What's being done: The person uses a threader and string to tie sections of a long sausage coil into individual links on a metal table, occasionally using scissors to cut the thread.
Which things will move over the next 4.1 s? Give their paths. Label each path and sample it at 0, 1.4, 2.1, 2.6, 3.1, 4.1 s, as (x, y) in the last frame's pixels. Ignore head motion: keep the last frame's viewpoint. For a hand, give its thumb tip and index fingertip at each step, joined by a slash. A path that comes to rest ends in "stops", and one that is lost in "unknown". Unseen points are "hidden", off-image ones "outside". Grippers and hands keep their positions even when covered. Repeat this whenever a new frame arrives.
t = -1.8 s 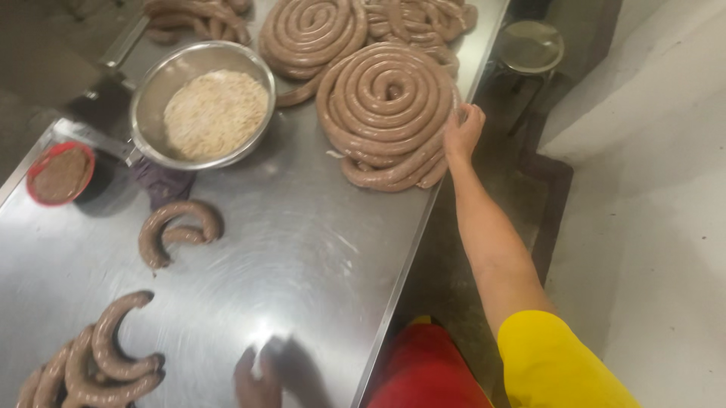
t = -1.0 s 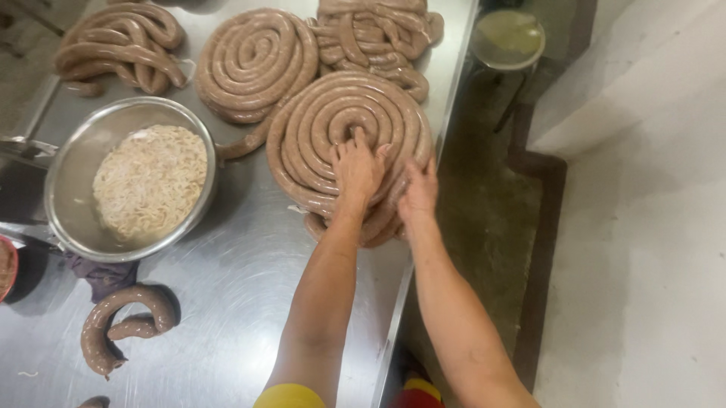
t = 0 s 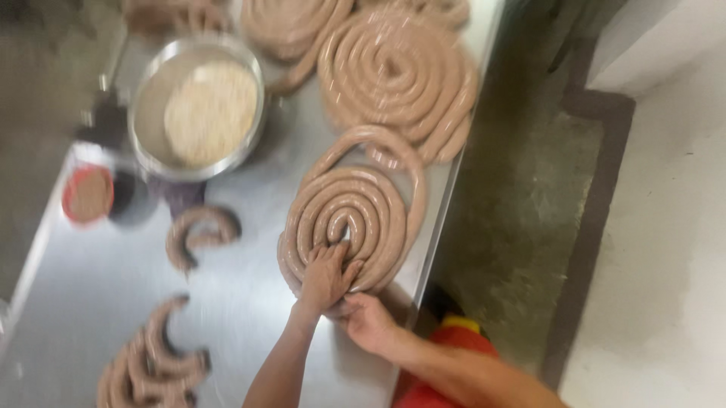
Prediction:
long sausage coil: (349, 221) (239, 363) (241, 373) (240, 369) (225, 405) (220, 397)
left hand: (360, 262)/(347, 241) outside outside outside outside outside
right hand: (350, 298)/(339, 294) (221, 386)/(200, 362) (222, 399)/(217, 369) outside outside outside

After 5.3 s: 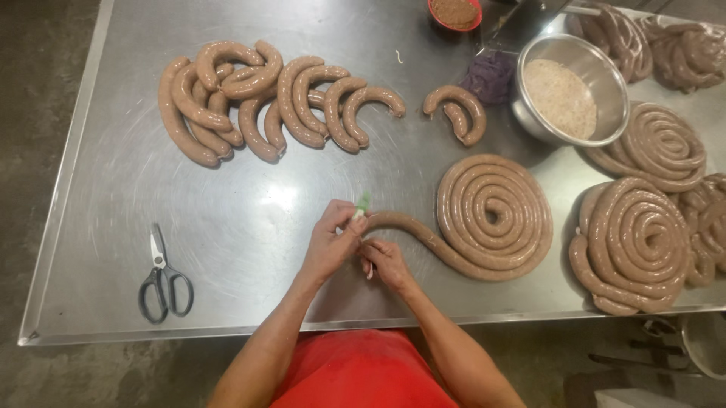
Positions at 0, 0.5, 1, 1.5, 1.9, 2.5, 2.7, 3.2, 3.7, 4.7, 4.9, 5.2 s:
green and white threader: (358, 213) (212, 228) (329, 162) (243, 274) (339, 231) (306, 249) (359, 261) (363, 220) (261, 317) (306, 277) (293, 277) outside
left hand: (362, 219)/(367, 211) (212, 219)/(243, 221) (331, 145)/(333, 149) (242, 258)/(252, 261) (343, 233)/(344, 221) (311, 238)/(319, 253) (364, 268)/(366, 272) (371, 221)/(376, 223) (270, 330)/(271, 320) (309, 272)/(319, 272) (295, 270)/(305, 268) outside/(45, 242)
right hand: (363, 242)/(358, 251) (363, 245)/(357, 255) (366, 249)/(358, 256) (365, 255)/(358, 260) (376, 251)/(371, 242) (378, 248)/(370, 250) (379, 249)/(375, 242) (377, 251)/(377, 253) (427, 266)/(420, 262) (401, 280)/(407, 261) (392, 283)/(392, 281) (376, 270)/(373, 274)

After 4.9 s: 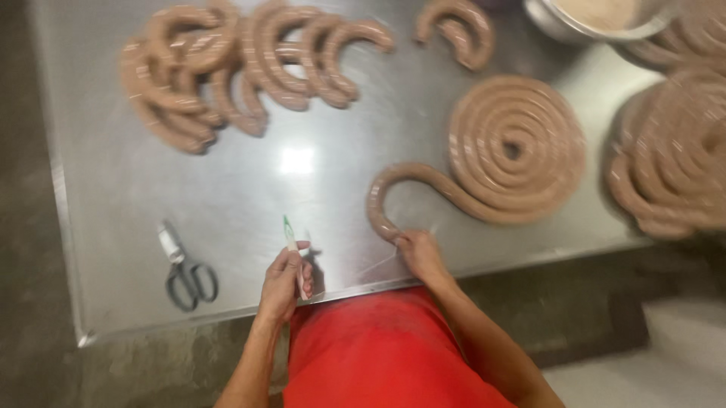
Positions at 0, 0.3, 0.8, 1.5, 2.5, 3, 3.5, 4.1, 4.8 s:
long sausage coil: (512, 151) (497, 160) (465, 175) (493, 154) (488, 141) (509, 125) (553, 142) (561, 139) (561, 139)
green and white threader: (294, 256) outside (153, 237) (224, 221) (224, 221) (224, 221) (428, 223) (402, 223) (379, 223)
black-handled scissors: (185, 269) (185, 269) (185, 269) (200, 261) (191, 247) (142, 250) stops
left hand: (292, 251)/(303, 246) outside/(12, 284) (153, 252)/(159, 252) (217, 279)/(188, 259) (204, 257)/(178, 242) (226, 218)/(198, 209) (431, 226)/(434, 220) (403, 151)/(397, 145) (372, 206)/(362, 198)
right hand: (398, 243)/(399, 241) (379, 233)/(377, 237) (326, 210)/(329, 212) (330, 188)/(330, 187) (374, 209)/(382, 187) (375, 226)/(385, 210) (487, 139)/(502, 116) (630, 20)/outside (579, 36)/(578, 13)

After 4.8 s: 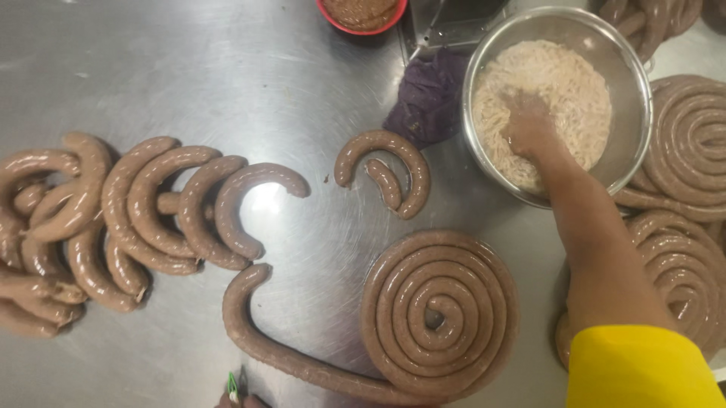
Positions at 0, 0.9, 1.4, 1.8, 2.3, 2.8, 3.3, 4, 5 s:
long sausage coil: (436, 317) (436, 317) (400, 380) (398, 343) (414, 327) (394, 333) (383, 353) (371, 379) (365, 375)
green and white threader: (234, 388) (259, 392) outside outside outside outside outside outside outside
left hand: (235, 354)/(221, 344) (262, 389)/(268, 374) outside outside outside outside outside outside outside
right hand: (508, 119)/(509, 87) (511, 325)/(534, 303) outside (318, 371)/(318, 362) (305, 392)/(314, 385) (261, 402)/(280, 387) outside outside outside/(247, 402)

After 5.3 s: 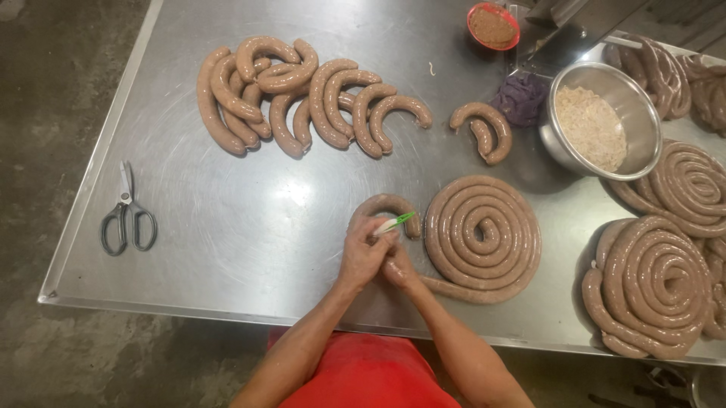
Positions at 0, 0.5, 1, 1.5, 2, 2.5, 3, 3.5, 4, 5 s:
long sausage coil: (479, 236) (478, 235) (476, 234) (471, 225) (477, 233) (475, 230) (473, 234) (479, 230) (475, 227) (454, 238)
green and white threader: (389, 226) (260, 290) (399, 239) (287, 304) (407, 229) (237, 215) (405, 258) (245, 200) (295, 171) (358, 24)
left hand: (391, 238)/(388, 226) (257, 286)/(254, 300) (385, 242)/(389, 231) (289, 305)/(287, 314) (401, 243)/(407, 228) (316, 241)/(318, 248) (395, 265)/(399, 250) (272, 203)/(286, 228) (300, 188)/(298, 193) (360, 51)/(358, 36)
right hand: (375, 250)/(367, 247) (380, 253)/(377, 253) (380, 252)/(373, 248) (379, 246)/(369, 249) (385, 244)/(376, 247) (379, 250)/(387, 249) (392, 265)/(395, 248) (378, 257)/(377, 260) (356, 281)/(360, 262) (362, 255)/(378, 248)

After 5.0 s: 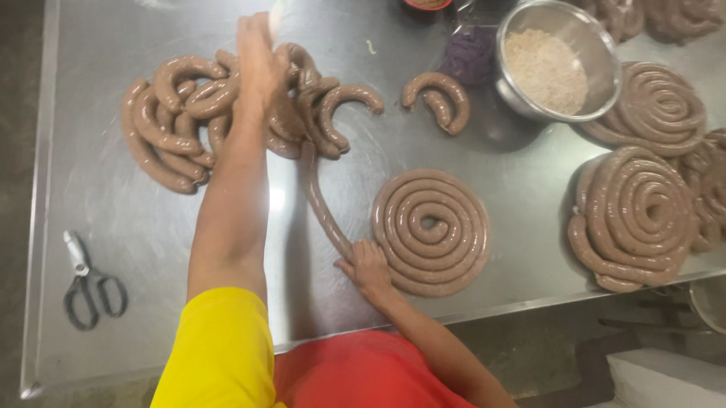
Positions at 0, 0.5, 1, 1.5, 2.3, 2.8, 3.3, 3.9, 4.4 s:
long sausage coil: (429, 230) (422, 224) (422, 224) (427, 234) (413, 232) (402, 251) (412, 235) (406, 245) (410, 230)
green and white threader: (273, 25) (315, 264) (276, 269) (267, 375) outside (351, 259) outside (370, 258) (134, 377)
curved sausage link: (299, 61) (275, 81) stops
left hand: (284, 54)/(277, 38) (323, 271)/(329, 264) (278, 266)/(290, 259) (265, 386)/(265, 357) (185, 402)/(191, 398) (342, 263)/(340, 245) outside/(3, 407) (356, 269)/(358, 250) (137, 393)/(143, 385)
right hand: (340, 265)/(355, 254) (332, 288)/(322, 251) (364, 234)/(359, 233) (349, 290)/(361, 268) (350, 264)/(345, 270) (337, 265)/(339, 255) (348, 255)/(349, 265) (340, 264)/(334, 264) (343, 255)/(339, 259)

